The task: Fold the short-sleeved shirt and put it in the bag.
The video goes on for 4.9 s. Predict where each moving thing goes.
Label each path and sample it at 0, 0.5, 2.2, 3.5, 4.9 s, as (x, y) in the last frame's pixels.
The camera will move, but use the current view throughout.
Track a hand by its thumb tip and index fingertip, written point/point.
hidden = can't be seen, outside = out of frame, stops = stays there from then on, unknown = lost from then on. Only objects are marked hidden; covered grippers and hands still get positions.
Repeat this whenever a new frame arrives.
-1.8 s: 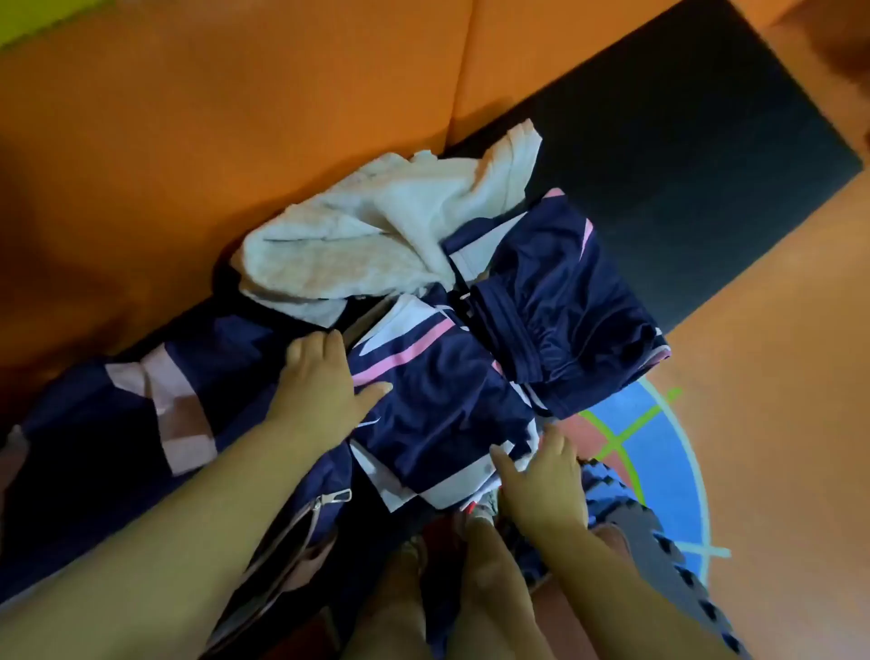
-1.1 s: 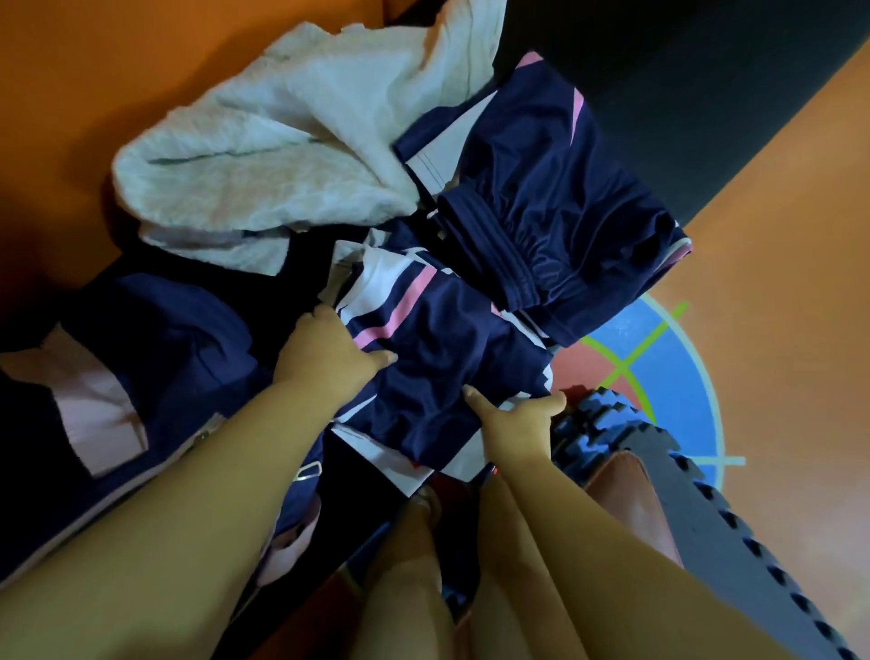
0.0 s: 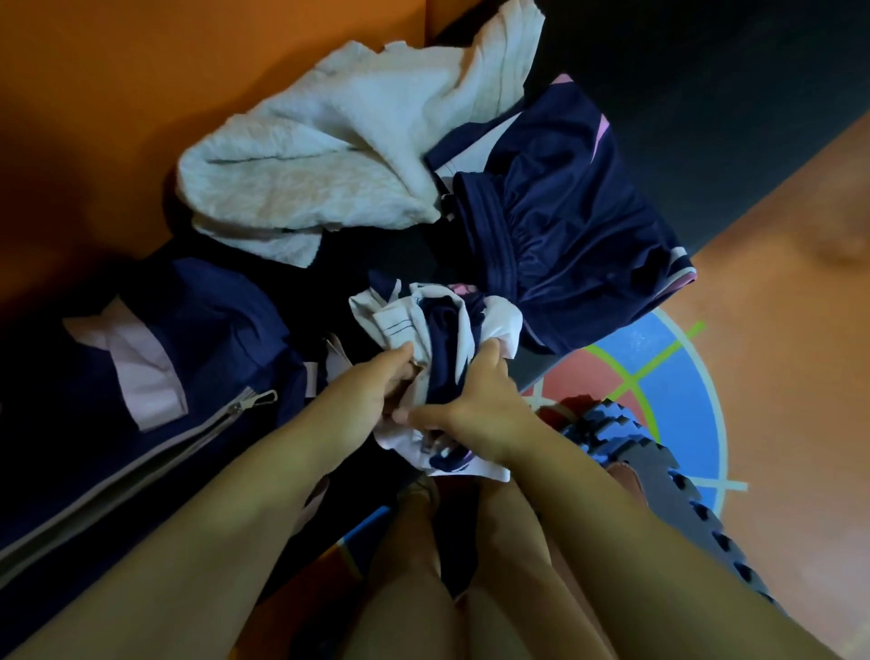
navy, white and pink short-sleeved shirt: (438, 365) (428, 345) (430, 532) outside (181, 581)
navy duffel bag with pink straps: (143, 415) (143, 415) (120, 610) (121, 517) (202, 447)
left hand: (417, 354)/(431, 370) (399, 443)/(380, 344) (260, 646)/(255, 588) outside outside
right hand: (387, 420)/(457, 353) (460, 405)/(447, 325) (481, 504)/(459, 499) outside (212, 551)/(196, 534)

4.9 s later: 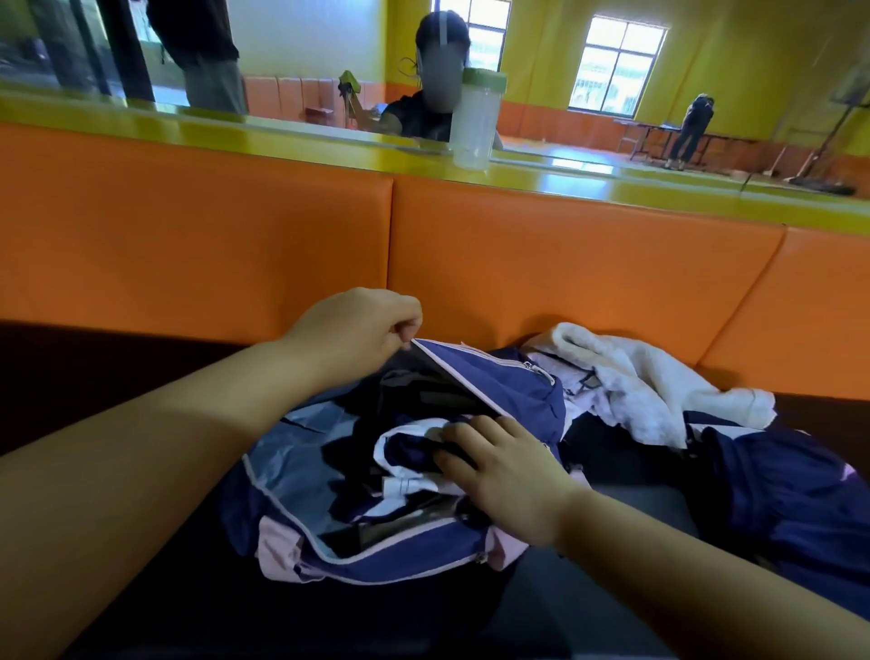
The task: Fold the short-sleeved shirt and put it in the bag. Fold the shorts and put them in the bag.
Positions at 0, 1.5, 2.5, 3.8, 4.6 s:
navy, white and pink short-sleeved shirt: (415, 469) (503, 536) stops
navy shorts with pink trim: (786, 504) (786, 504) (742, 513) (731, 583) (729, 577)
navy duffel bag with pink straps: (401, 469) (348, 421) (437, 424) stops
left hand: (393, 329)/(407, 341) (553, 553)/(529, 535) outside/(832, 531) outside/(836, 627) outside/(799, 651)
right hand: (460, 464)/(442, 456) (660, 605)/(637, 566) outside/(853, 542) outside outside

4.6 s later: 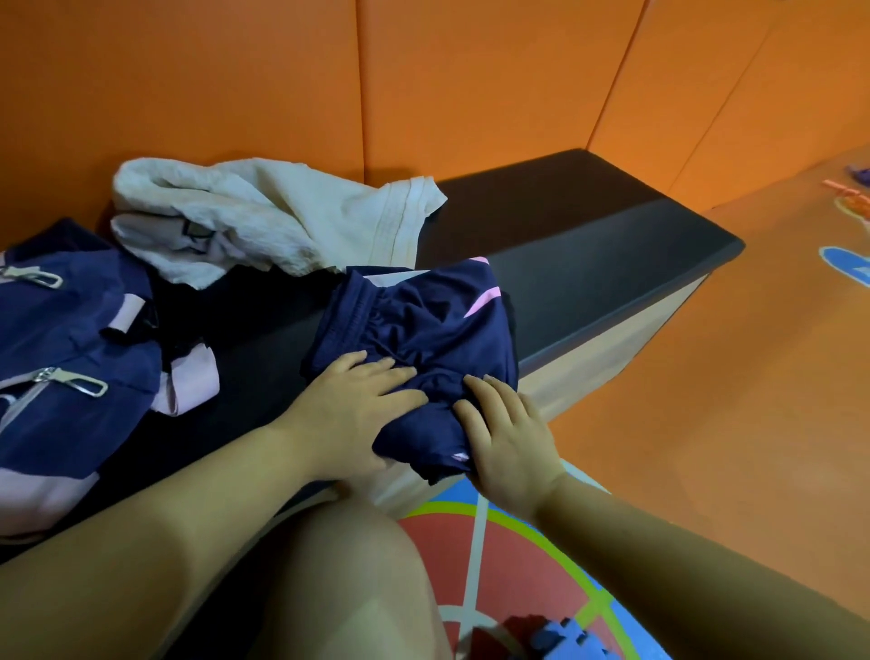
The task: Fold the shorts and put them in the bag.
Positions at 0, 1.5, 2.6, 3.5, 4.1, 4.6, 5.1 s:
navy shorts with pink trim: (424, 361) (404, 313) (401, 325) (138, 281) outside outside outside
navy duffel bag with pink straps: (75, 367) (75, 367) (75, 367) outside outside outside (7, 426)
left hand: (396, 466)/(414, 405) (421, 325)/(397, 326) (412, 342)/(385, 312) outside outside outside outside
right hand: (457, 451)/(460, 403) (435, 315)/(421, 296) (427, 339)/(425, 304) (244, 354)/(252, 185) outside outside outside

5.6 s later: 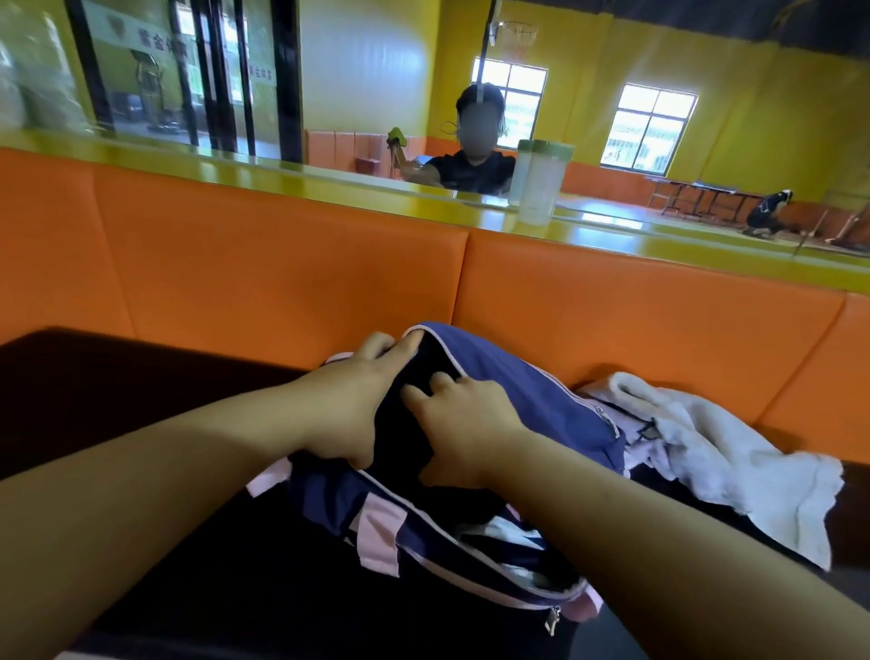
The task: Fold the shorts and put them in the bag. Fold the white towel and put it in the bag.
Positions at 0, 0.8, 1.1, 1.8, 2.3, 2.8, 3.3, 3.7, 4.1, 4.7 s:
navy shorts with pink trim: (415, 435) (387, 456) (372, 463) (381, 478) (415, 516) hidden hidden hidden hidden hidden
navy duffel bag with pink straps: (449, 469) (422, 473) (427, 480) (433, 489) (454, 511) (500, 473) (597, 512) stops
plain white towel: (734, 456) (734, 456) (734, 456) (734, 456) (734, 456) (734, 456) (734, 456) (816, 459) (867, 523) outside
left hand: (364, 457)/(422, 331) (323, 457)/(375, 334) (318, 466)/(371, 349) (311, 480)/(367, 365) (393, 447)/(410, 421) (676, 510)/(656, 496) (731, 511)/(751, 483) (649, 501)/(673, 495) (682, 496)/(673, 496) (743, 509)/(732, 480)
right hand: (415, 457)/(410, 389) (422, 498)/(392, 425) (403, 494)/(377, 423) (386, 536)/(374, 506) (460, 562)/(441, 526) (813, 556)/(785, 520) (825, 546)/(823, 502) (823, 548)/(786, 525) outside (800, 545)/(806, 544)

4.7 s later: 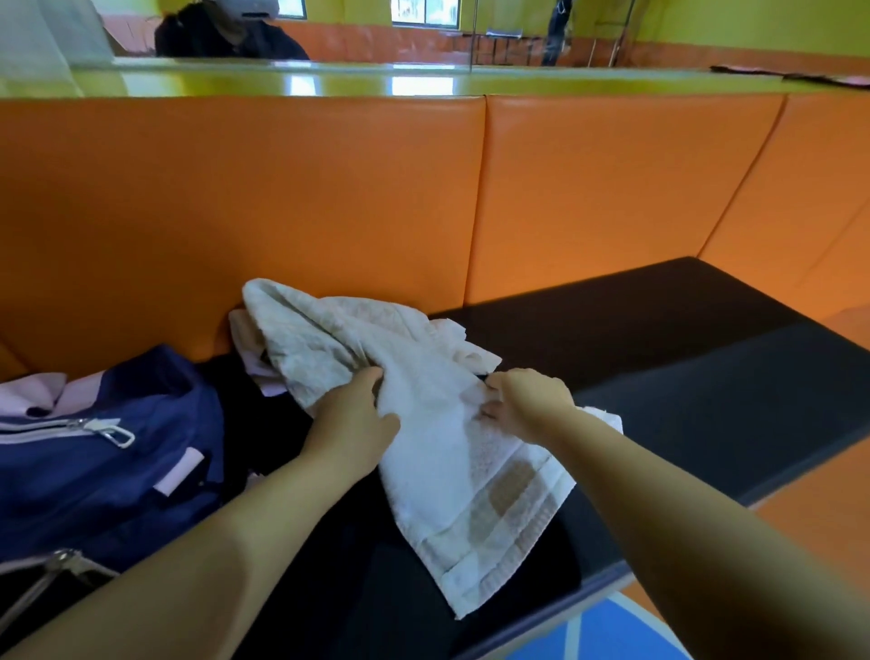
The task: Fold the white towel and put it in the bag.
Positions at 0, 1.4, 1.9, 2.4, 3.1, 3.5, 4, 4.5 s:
plain white towel: (428, 442) (431, 567) (409, 585) (413, 565) (429, 571) (451, 514) (553, 519) outside
left hand: (395, 405)/(389, 372) (367, 459)/(347, 435) (312, 486)/(332, 458) (204, 359)/(203, 368) (111, 281)/(119, 331) (9, 121)/(38, 138) unknown
right hand: (479, 405)/(489, 399) (458, 508)/(487, 472) (439, 457)/(435, 478) (570, 364)/(576, 359) (664, 381)/(675, 402) outside unknown

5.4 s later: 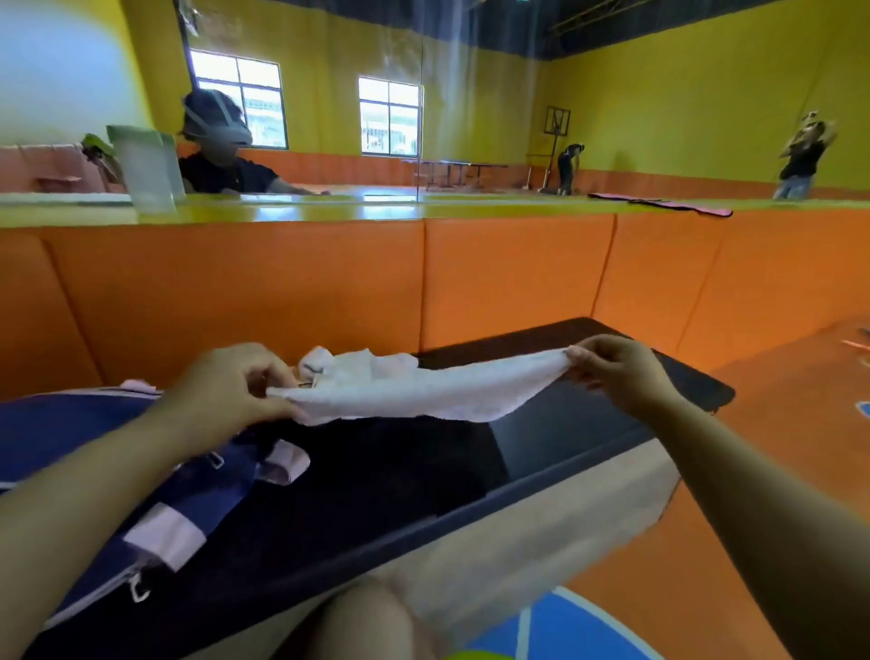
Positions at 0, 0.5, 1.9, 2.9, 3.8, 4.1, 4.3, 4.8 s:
plain white towel: (428, 389) (422, 479) (431, 456) (458, 436) (487, 459) (489, 462) (488, 455) (492, 446)
left hand: (299, 415)/(293, 401) (290, 515)/(295, 513) (374, 447)/(381, 428) (419, 516)/(421, 474) (452, 440)/(443, 420) (455, 435)/(449, 410) (458, 429)/(446, 398) (464, 474)/(468, 441)
right hand: (565, 352)/(565, 361) (583, 461)/(573, 455) (449, 458)/(452, 458) (484, 517)/(469, 484) (532, 423)/(527, 437) (533, 427)/(539, 447) (532, 422)/(539, 444) (532, 419)/(548, 418)

